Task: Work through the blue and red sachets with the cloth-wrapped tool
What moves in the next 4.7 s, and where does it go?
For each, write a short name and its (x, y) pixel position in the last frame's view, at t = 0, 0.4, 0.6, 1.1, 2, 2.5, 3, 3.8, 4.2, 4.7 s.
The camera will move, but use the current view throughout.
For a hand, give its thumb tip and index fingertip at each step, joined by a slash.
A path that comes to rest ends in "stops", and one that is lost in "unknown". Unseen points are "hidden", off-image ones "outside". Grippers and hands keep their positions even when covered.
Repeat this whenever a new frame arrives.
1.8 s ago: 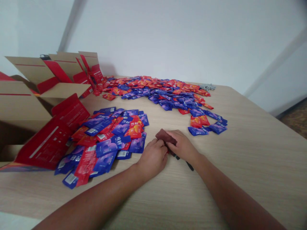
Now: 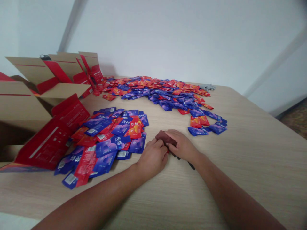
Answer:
brown cloth-wrapped tool: (167, 139) (168, 138) (169, 136) (167, 139) (167, 139) (173, 134) (170, 137) (169, 138) (174, 133) (168, 139)
red sachet: hidden (167, 149) (166, 147) hidden hidden (166, 142) (169, 157) (168, 149) (168, 145) (169, 153)
left hand: (166, 154)/(166, 155) (166, 154)/(167, 155) (166, 154)/(167, 155) (166, 154)/(166, 155) (166, 154)/(166, 155) (167, 155)/(167, 156) (169, 160)/(174, 156) (165, 152)/(165, 149) (167, 159)/(167, 155) (168, 160)/(167, 156)
right hand: (170, 143)/(163, 133) (169, 141)/(163, 132) (170, 140)/(165, 130) (168, 145)/(162, 134) (168, 143)/(162, 133) (173, 135)/(171, 129) (170, 140)/(167, 130) (170, 141)/(166, 131) (174, 136)/(172, 127) (170, 143)/(164, 132)

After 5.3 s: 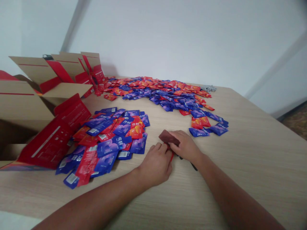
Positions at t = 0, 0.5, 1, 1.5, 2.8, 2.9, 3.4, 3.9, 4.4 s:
red sachet: (171, 157) (170, 148) (169, 149) (171, 158) (171, 154) (171, 158) (171, 157) (170, 156) (170, 151)

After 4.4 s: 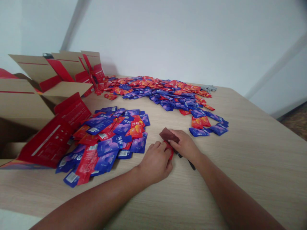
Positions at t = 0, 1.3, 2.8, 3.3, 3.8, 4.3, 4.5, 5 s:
brown cloth-wrapped tool: (171, 137) (176, 133) (176, 132) (179, 151) (176, 149) (173, 136) (180, 131) (182, 130)
red sachet: (170, 151) (170, 146) (110, 129) (114, 127) stops
blue sachet: (199, 132) (199, 132) (199, 132) (199, 132) (200, 128) (168, 120) (167, 136) (175, 146)
left hand: (171, 162)/(170, 157) (175, 163)/(171, 148) (135, 124)/(133, 117) (190, 131)/(193, 126) (194, 130)/(192, 129) (163, 125)/(161, 126) (162, 143)/(162, 140) (173, 160)/(176, 157)
right hand: (171, 141)/(166, 130) (176, 135)/(174, 126) (176, 135)/(175, 126) (173, 140)/(169, 134) (170, 142)/(166, 137) (173, 139)/(169, 132) (180, 133)/(178, 126) (182, 132)/(180, 124)

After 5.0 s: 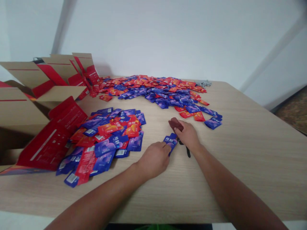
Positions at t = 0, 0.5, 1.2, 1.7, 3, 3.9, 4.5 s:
brown cloth-wrapped tool: (177, 127) (181, 124) (167, 133) (175, 127) (174, 129) (178, 129) (178, 129)
blue sachet: (170, 142) (170, 141) (169, 145) (168, 140) (162, 133) (167, 132) (165, 140)
left hand: (168, 156)/(171, 153) (169, 156)/(170, 159) (170, 157)/(172, 159) (169, 155)/(169, 159) (160, 139)/(157, 138) (168, 139)/(168, 142) (167, 139)/(164, 143)
right hand: (177, 129)/(175, 121) (180, 124)/(182, 116) (169, 136)/(164, 127) (176, 129)/(174, 121) (175, 126)/(178, 116) (167, 132)/(166, 136) (167, 131)/(166, 136)

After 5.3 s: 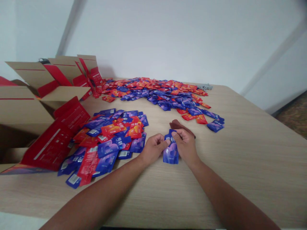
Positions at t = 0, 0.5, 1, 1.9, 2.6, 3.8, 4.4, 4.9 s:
brown cloth-wrapped tool: (182, 128) (182, 128) (182, 128) (182, 128) (178, 127) (163, 141) (157, 138) (167, 128)
blue sachet: (171, 147) (168, 134) (165, 128) (163, 143) (170, 157) (162, 146) (163, 147) (166, 144)
left hand: (171, 141)/(164, 146) (167, 135)/(162, 140) (165, 133)/(160, 137) (162, 143)/(166, 140) (176, 157)/(171, 140) (167, 159)/(168, 157) (170, 162)/(171, 157) (169, 164)/(168, 160)
right hand: (173, 132)/(172, 133) (170, 133)/(169, 135) (167, 134)/(169, 140) (173, 139)/(169, 141) (180, 132)/(175, 131) (170, 142)/(163, 133) (166, 140)/(159, 134) (172, 128)/(169, 122)

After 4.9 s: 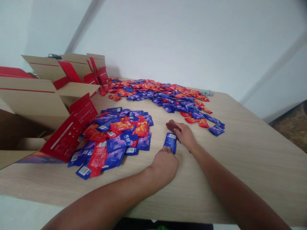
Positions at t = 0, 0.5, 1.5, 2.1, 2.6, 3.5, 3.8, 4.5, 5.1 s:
brown cloth-wrapped tool: (174, 128) (171, 139) (188, 130) (174, 137) (182, 130) (179, 131) (187, 128) (180, 133) (173, 138)
left hand: (173, 163)/(171, 159) (173, 161)/(173, 159) (173, 150)/(170, 145) stops
right hand: (176, 129)/(173, 123) (174, 141)/(169, 134) (188, 129)/(188, 123) (175, 140)/(171, 132) (184, 132)/(182, 124) (181, 134)/(178, 127) (188, 129)/(188, 121) (181, 136)/(179, 128) (174, 142)/(170, 133)

